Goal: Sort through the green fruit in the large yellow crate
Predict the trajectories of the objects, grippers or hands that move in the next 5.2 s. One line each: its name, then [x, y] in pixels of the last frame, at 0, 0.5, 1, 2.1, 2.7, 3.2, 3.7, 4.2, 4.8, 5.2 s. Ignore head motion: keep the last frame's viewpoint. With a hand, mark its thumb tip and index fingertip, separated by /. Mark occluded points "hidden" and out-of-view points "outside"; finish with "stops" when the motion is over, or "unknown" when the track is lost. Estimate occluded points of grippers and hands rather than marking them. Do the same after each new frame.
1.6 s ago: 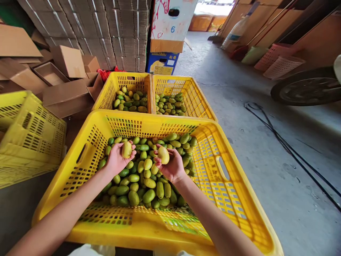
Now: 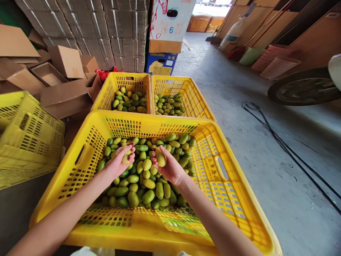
yellow-green oval fruit: [127, 157] [127, 150] [130, 151] [129, 151] [133, 152] [128, 155] [137, 155] [131, 155] [129, 150] [134, 147]
yellow-green oval fruit: [160, 157] [165, 158] [157, 155] [162, 157] [154, 155] [161, 158] [162, 156] [158, 155] [165, 155] [157, 153]
left hand: [135, 146]/[132, 145] [133, 146]/[132, 142] [131, 147]/[131, 143] [131, 143]/[134, 143] [134, 144]/[136, 144] [140, 152]/[135, 150] [139, 150]/[140, 147] [137, 144]/[137, 148] [130, 143]/[132, 142] [133, 146]/[137, 140]
right hand: [156, 147]/[154, 148] [158, 146]/[161, 149] [160, 146]/[156, 146] [158, 150]/[158, 147] [156, 152]/[153, 144] [157, 151]/[158, 148] [158, 148]/[157, 147] [161, 144]/[157, 147] [160, 147]/[162, 146] [160, 149]/[157, 143]

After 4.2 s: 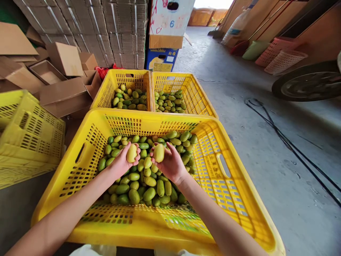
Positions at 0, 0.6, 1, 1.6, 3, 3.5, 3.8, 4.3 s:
yellow-green oval fruit: [132, 153] [129, 148] [135, 146] [131, 144] [129, 151] [130, 146] [130, 144] [130, 148]
yellow-green oval fruit: [159, 153] [166, 153] [157, 150] [168, 149] [162, 154] [159, 148] [165, 152] [155, 148]
left hand: [137, 142]/[137, 146] [131, 142]/[132, 140] [133, 144]/[137, 138] [126, 137]/[130, 140] [127, 144]/[132, 143] [127, 144]/[129, 141] [129, 141]/[128, 139] [128, 143]/[132, 141]

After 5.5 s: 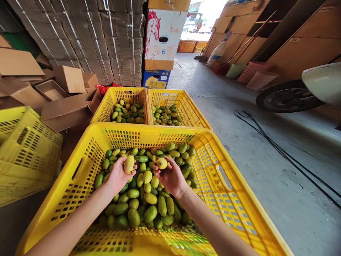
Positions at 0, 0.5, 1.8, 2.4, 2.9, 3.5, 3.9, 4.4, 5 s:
yellow-green oval fruit: [129, 164] [130, 161] [125, 162] [133, 167] [136, 167] [131, 165] [130, 160] [133, 159] [132, 163]
yellow-green oval fruit: [162, 163] [163, 166] [158, 171] [158, 165] [160, 167] [166, 168] [160, 166] stops
left hand: [127, 157]/[132, 156] [130, 157]/[133, 153] [123, 153]/[129, 155] [135, 161]/[137, 160] [133, 160]/[137, 160] [133, 157]/[135, 159] [129, 157]/[130, 158] [129, 154]/[134, 155] [128, 157]/[135, 156]
right hand: [163, 157]/[159, 159] [162, 153]/[159, 155] [154, 160]/[153, 163] [157, 155]/[155, 158] [157, 155]/[157, 158] [162, 153]/[160, 162] [159, 156]/[156, 155] [158, 153]/[158, 159] [159, 157]/[155, 158]

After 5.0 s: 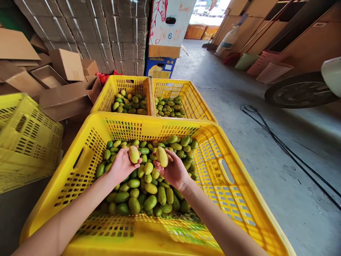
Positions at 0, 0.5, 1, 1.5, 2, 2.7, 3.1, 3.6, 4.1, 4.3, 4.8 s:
yellow-green oval fruit: [134, 154] [135, 150] [132, 150] [130, 155] [135, 158] [129, 154] [132, 154] [135, 149] [127, 154] [127, 154] [125, 146]
yellow-green oval fruit: [162, 156] [160, 155] [165, 159] [168, 160] [165, 161] [158, 159] [163, 161] [158, 156] [164, 158] [163, 155] [168, 153]
left hand: [130, 148]/[137, 147] [134, 147]/[134, 147] [131, 142]/[133, 145] [130, 148]/[135, 150] [135, 153]/[140, 149] [129, 145]/[134, 150] [129, 149]/[139, 147] [135, 145]/[132, 146] [127, 142]/[130, 144] [129, 145]/[132, 144] [126, 143]/[126, 140]
right hand: [162, 149]/[157, 150] [160, 147]/[160, 150] [163, 150]/[162, 151] [165, 152]/[164, 151] [162, 149]/[161, 152] [158, 148]/[157, 150] [161, 148]/[160, 154] [158, 148]/[158, 151] [164, 148]/[162, 150] [164, 149]/[163, 148] [169, 143]/[165, 145]

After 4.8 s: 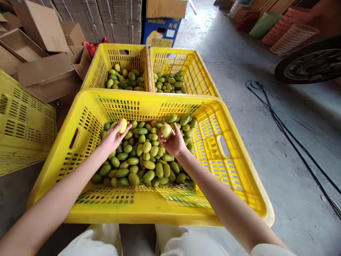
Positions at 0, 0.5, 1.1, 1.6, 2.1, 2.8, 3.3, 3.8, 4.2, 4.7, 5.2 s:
yellow-green oval fruit: [122, 126] [123, 123] [116, 133] [118, 132] [121, 133] [115, 127] [165, 79] hidden hidden hidden hidden
yellow-green oval fruit: [166, 131] [162, 132] [165, 135] [161, 136] [129, 80] hidden hidden hidden hidden hidden hidden
left hand: [122, 123]/[123, 120] [123, 122]/[119, 123] [119, 123]/[119, 127] [118, 125]/[120, 129] [121, 125]/[122, 129] [115, 119]/[118, 124] [164, 64]/[168, 77] unknown
right hand: [168, 121]/[164, 123] [162, 126]/[165, 127] [163, 127]/[161, 128] [162, 131]/[161, 127] [133, 72]/[125, 73] [151, 138]/[149, 141] [149, 149]/[148, 146] [149, 149]/[148, 145] [150, 149]/[148, 145] [175, 149]/[173, 151] [182, 169]/[179, 166]

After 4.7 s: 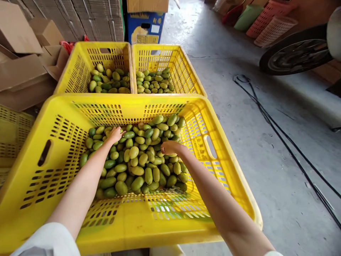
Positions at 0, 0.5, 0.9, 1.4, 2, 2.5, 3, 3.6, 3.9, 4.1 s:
green oval fruit: hidden hidden hidden [117, 125] [109, 125] [109, 129] [112, 127] [111, 122] [108, 125] [107, 125]
green oval fruit: hidden hidden [166, 161] [134, 121] [137, 128] [141, 125] [139, 129] [137, 127] [137, 125] [142, 125]
left hand: [125, 132]/[121, 131] [113, 133]/[110, 132] [114, 127]/[110, 131] [120, 122]/[119, 120] [114, 119]/[114, 118] [117, 125]/[113, 123] [111, 119]/[115, 120] [110, 117]/[110, 119] [109, 117]/[111, 118] [107, 116]/[111, 119]
right hand: [164, 152]/[162, 154] [172, 171]/[169, 168] [168, 163]/[167, 158] [134, 117]/[131, 116] [138, 121]/[133, 121] [139, 116]/[138, 122] [135, 120]/[134, 125] [134, 122]/[136, 123] [136, 119]/[139, 120] [140, 117]/[140, 122]

